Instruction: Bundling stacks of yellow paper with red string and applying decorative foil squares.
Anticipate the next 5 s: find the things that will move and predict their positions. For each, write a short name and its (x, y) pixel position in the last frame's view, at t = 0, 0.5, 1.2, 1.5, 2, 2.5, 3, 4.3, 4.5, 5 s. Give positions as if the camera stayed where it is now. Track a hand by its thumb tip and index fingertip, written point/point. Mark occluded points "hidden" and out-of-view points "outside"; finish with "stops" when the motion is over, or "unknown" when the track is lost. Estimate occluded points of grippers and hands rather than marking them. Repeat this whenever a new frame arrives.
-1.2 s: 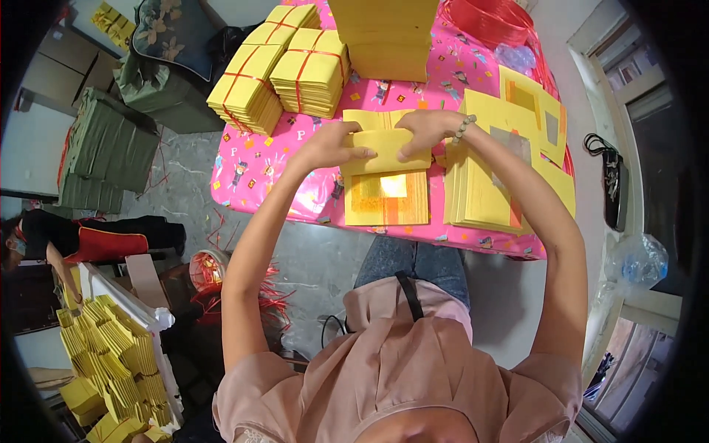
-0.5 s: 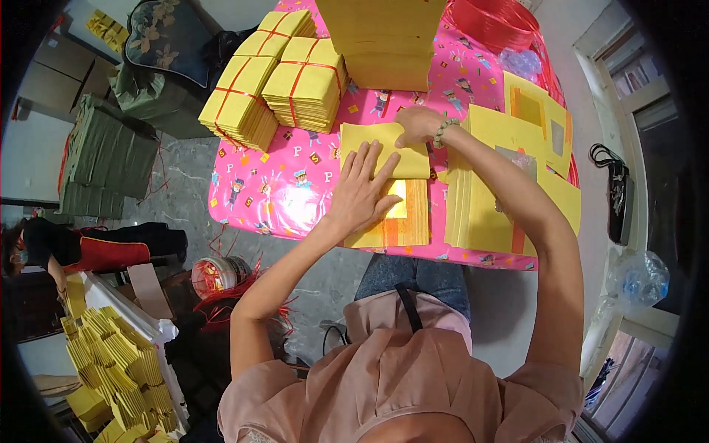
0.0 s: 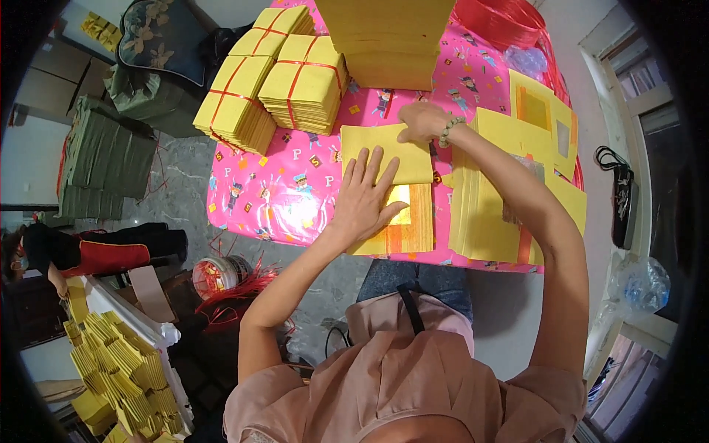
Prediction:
folded yellow paper: (385, 154) (385, 158) (385, 157) (385, 157) (386, 156) (384, 154) (383, 155) (290, 196) (289, 195) (290, 204)
yellow sheet with gold foil square: (399, 212) (399, 212) (399, 212) (399, 212) (399, 212) (399, 212) (399, 212) (399, 212) (382, 202) (383, 208)
left hand: (405, 203)/(394, 159) (408, 215)/(396, 162) (407, 214)/(399, 165) (405, 215)/(405, 171) (405, 213)/(405, 172) (405, 212)/(406, 171) (384, 210)/(381, 167) (274, 214)/(255, 202) (270, 214)/(250, 204) (380, 259)/(378, 232)
right hand: (401, 143)/(411, 128) (402, 137)/(410, 128) (399, 132)/(411, 127) (398, 130)/(409, 125) (402, 134)/(410, 128) (418, 185)/(419, 168) (412, 189)/(421, 174) (416, 245)/(412, 225) (417, 235)/(411, 226) (417, 231)/(421, 224)

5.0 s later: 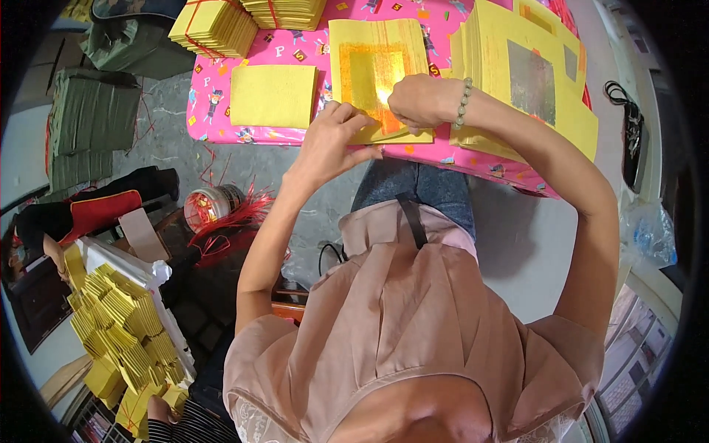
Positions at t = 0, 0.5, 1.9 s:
left hand: (374, 153)/(371, 123) (365, 134)/(363, 127) (367, 127)/(360, 126)

